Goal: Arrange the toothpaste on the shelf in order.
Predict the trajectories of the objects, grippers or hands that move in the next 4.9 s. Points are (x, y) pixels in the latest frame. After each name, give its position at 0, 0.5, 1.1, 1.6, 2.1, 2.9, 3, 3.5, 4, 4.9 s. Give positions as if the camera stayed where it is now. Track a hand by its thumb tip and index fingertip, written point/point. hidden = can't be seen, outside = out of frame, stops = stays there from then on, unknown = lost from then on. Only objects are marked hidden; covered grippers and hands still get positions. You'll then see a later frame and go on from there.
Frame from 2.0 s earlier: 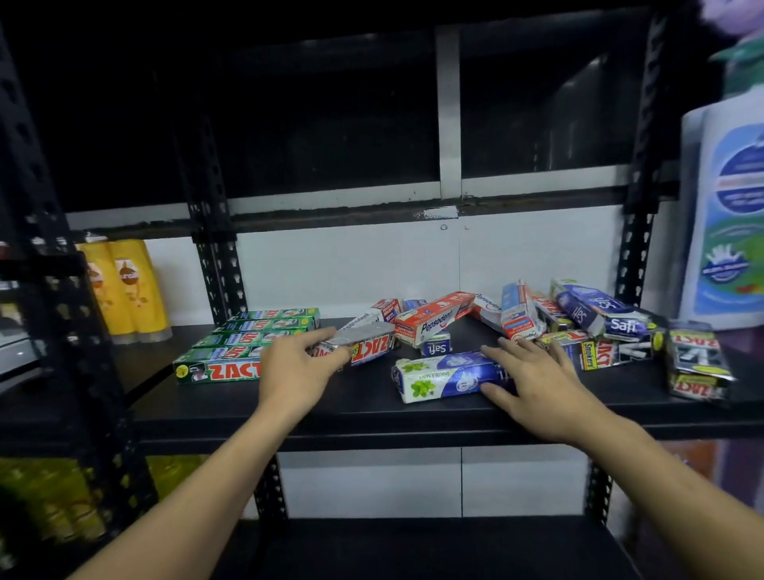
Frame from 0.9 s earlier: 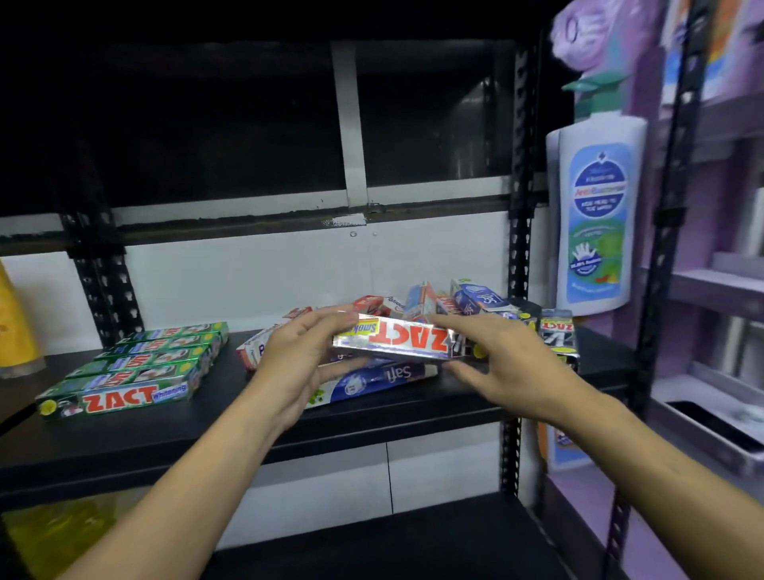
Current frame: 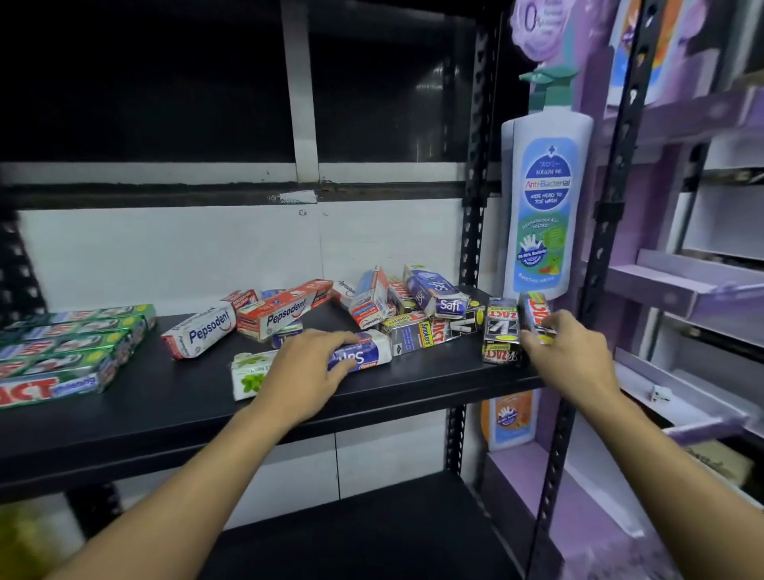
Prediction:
silver Zact toothpaste box: (536, 316) (504, 320) (518, 320) stops
blue and white Safi toothpaste box: (313, 362) (324, 358) (268, 375) (284, 376) stops
red and white Pepsodent toothpaste box: (210, 325) (210, 325) (210, 325) (210, 325) (210, 325) (210, 325) (210, 325) (210, 325) (187, 323) (163, 316)
red and white Pepsodent toothpaste box: (285, 307) (285, 307) (285, 307) (257, 319) (281, 315) (289, 319) (287, 318) (271, 306) stops
left hand: (356, 358)/(360, 334) (288, 362)/(288, 353) (163, 367)/(165, 353) (97, 362)/(89, 338) (81, 363)/(91, 341) (77, 364)/(90, 341) (80, 362)/(89, 341) (89, 364)/(89, 341) (83, 357)/(87, 336) (83, 360)/(86, 341)
right hand: (523, 333)/(547, 331) (480, 336)/(494, 308) (272, 356)/(287, 346) (209, 295)/(223, 305) (252, 302)/(272, 322) (268, 314)/(278, 312) (266, 310)/(288, 312) (219, 330)/(200, 306) (202, 332)/(191, 304) (254, 316)/(257, 294)

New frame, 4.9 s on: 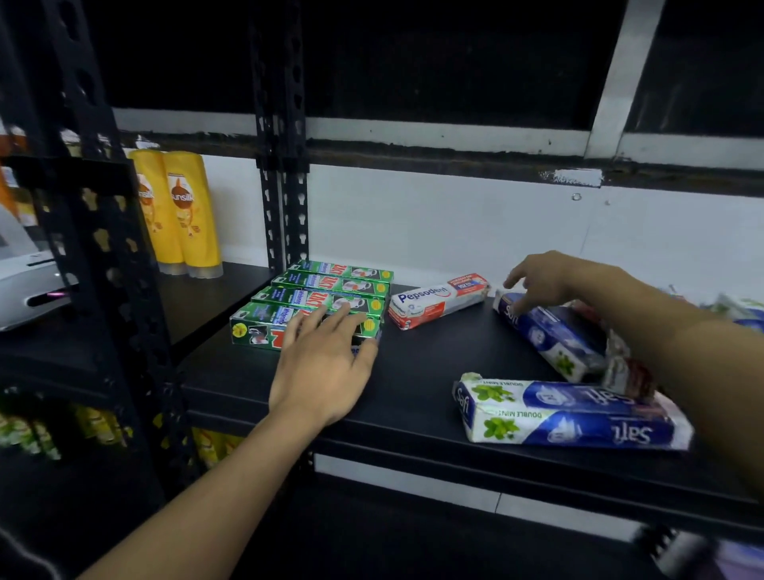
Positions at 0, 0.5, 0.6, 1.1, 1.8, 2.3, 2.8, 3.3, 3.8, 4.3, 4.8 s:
blue and white Safi toothpaste box: (571, 414) (571, 414) (571, 414) (571, 414) (571, 414) (571, 414) (571, 414) (571, 414) (571, 414) (547, 412) (498, 381)
red and white Pepsodent toothpaste box: (438, 300) (438, 300) (438, 300) (428, 303) (440, 298) (438, 290) (439, 290) (446, 291) (454, 292) stops
red and white Pepsodent toothpaste box: (625, 365) (625, 365) (625, 365) (625, 365) (625, 365) (625, 365) (625, 365) (625, 365) (625, 365) outside outside
blue and white Safi toothpaste box: (548, 336) (568, 339) (575, 339) (590, 333) stops
left hand: (370, 332)/(365, 307) (371, 333)/(365, 309) (371, 332)/(365, 308) (372, 331)/(365, 306) (375, 334)/(361, 307) (374, 334)/(361, 306) (373, 334)/(360, 307) (374, 335)/(361, 307) (384, 339)/(374, 320) (520, 442)/(502, 377) (490, 422)/(452, 371)
right hand: (507, 317)/(505, 287) (541, 319)/(545, 301) (528, 316)/(532, 286) (433, 320)/(417, 279) (449, 309)/(449, 279) (445, 298)/(449, 284) (444, 300)/(444, 283) (455, 296)/(455, 268) (641, 382)/(635, 351) (647, 383)/(667, 340) (688, 412)/(698, 371)

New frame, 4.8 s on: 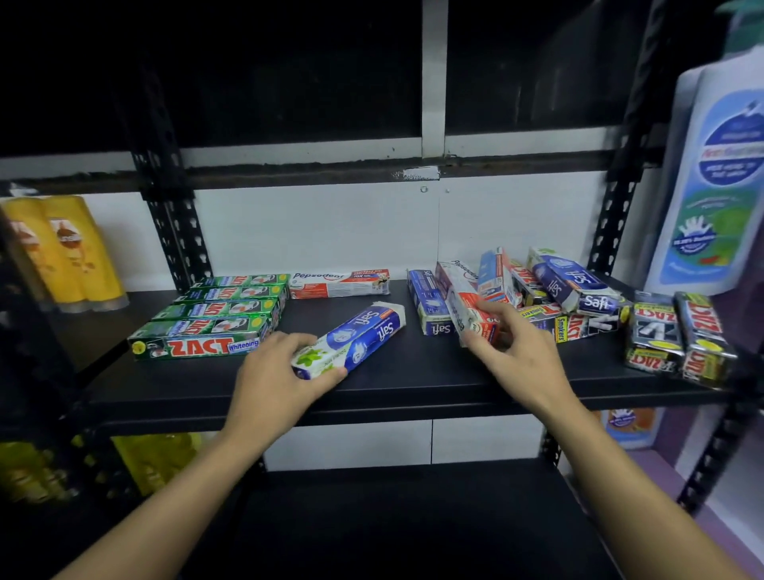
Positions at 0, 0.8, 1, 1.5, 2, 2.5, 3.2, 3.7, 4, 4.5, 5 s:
blue and white Safi toothpaste box: (351, 341) (418, 343) (420, 376) (415, 334) (452, 327) (461, 331) stops
red and white Pepsodent toothpaste box: (467, 303) (435, 295) (387, 316) (337, 343) (340, 342) (320, 338) (336, 302) (334, 297) stops
left hand: (343, 370)/(317, 341) (425, 368)/(407, 340) (381, 313)/(384, 316) (329, 355)/(321, 327) (326, 364)/(326, 334) (259, 312)/(252, 296) (241, 319)/(242, 304) stops
right hand: (466, 333)/(476, 305) (468, 323)/(474, 295) (403, 343)/(411, 309) (412, 370)/(417, 337) (473, 359)/(479, 334) (342, 342)/(334, 305) (343, 305)/(346, 293) (346, 306)/(348, 279) (361, 304)/(375, 276) (361, 301)/(384, 270) (363, 300)/(387, 261)

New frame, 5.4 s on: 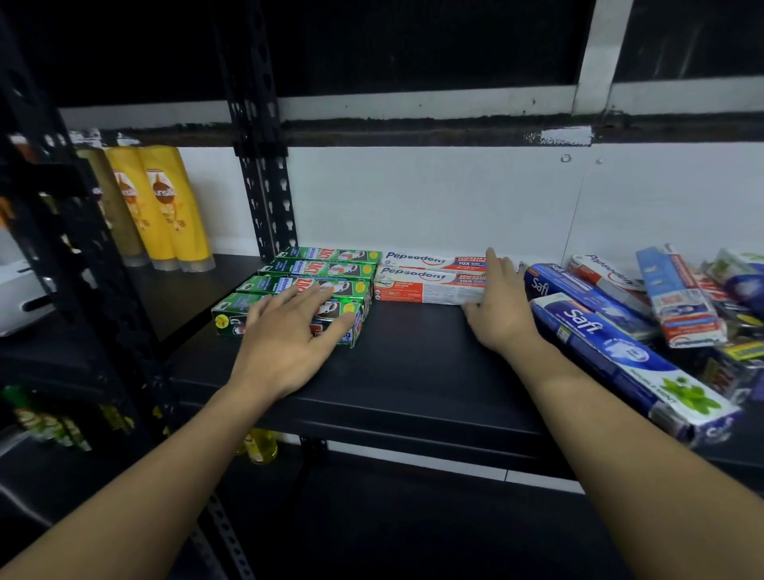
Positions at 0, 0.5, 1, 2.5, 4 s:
red and white Pepsodent toothpaste box: (612, 285) (612, 285) (615, 278) (603, 210) (441, 312)
left hand: (350, 313)/(334, 286) (380, 317)/(368, 285) (515, 345)/(496, 316) (520, 326)/(500, 293) (328, 307)/(321, 286)
right hand: (468, 303)/(493, 250) (483, 317)/(490, 264) (648, 286)/(631, 262) (583, 201)/(563, 142) (486, 328)/(468, 295)

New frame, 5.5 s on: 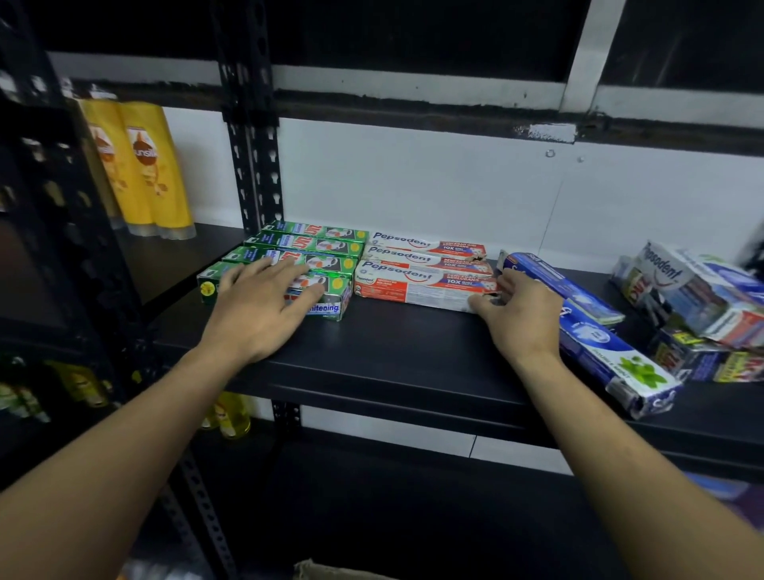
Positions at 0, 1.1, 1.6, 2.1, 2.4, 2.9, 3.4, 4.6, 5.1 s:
blue and white Safi toothpaste box: (597, 347) (597, 347) (597, 347) (584, 338) (576, 326) (556, 303) stops
left hand: (322, 284)/(310, 264) (320, 283)/(310, 266) (322, 287)/(311, 263) (499, 313)/(481, 273) (529, 320)/(505, 263) (527, 323)/(497, 275) stops
right hand: (474, 296)/(490, 281) (473, 296)/(489, 286) (485, 303)/(498, 259) (644, 429)/(617, 367) (632, 390)/(613, 374) (609, 353)/(588, 339) (564, 341)/(584, 308) (576, 326)/(595, 296) (572, 328)/(588, 303)

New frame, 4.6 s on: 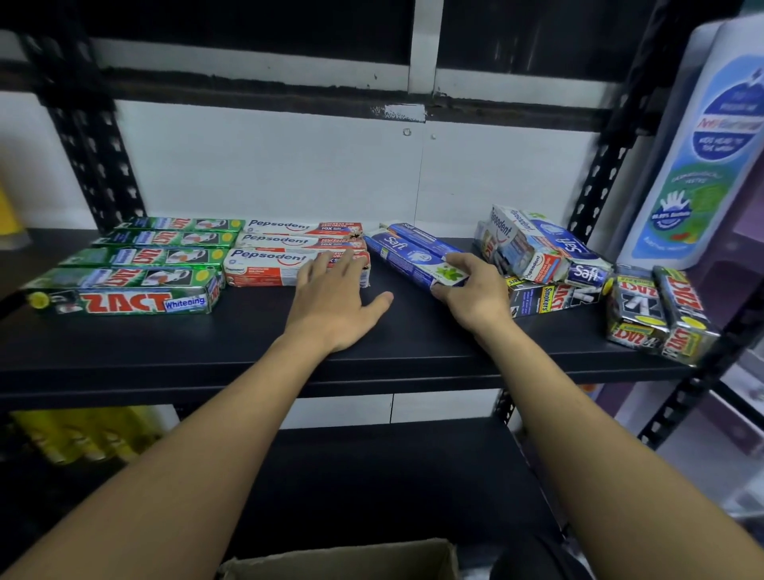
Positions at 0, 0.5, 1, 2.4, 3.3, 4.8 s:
large red, white and light blue Pepsodent box: (525, 244) (525, 244) (525, 244) (521, 274) (388, 323) (311, 291)
left hand: (390, 289)/(364, 254) (390, 290)/(365, 253) (391, 292)/(362, 253) (398, 291)/(386, 238) (340, 331)/(333, 283) (218, 289)/(217, 254)
right hand: (432, 285)/(447, 257) (430, 287)/(443, 264) (434, 283)/(452, 276) (592, 268)/(594, 253) (446, 343)/(453, 302) (355, 304)/(373, 271)

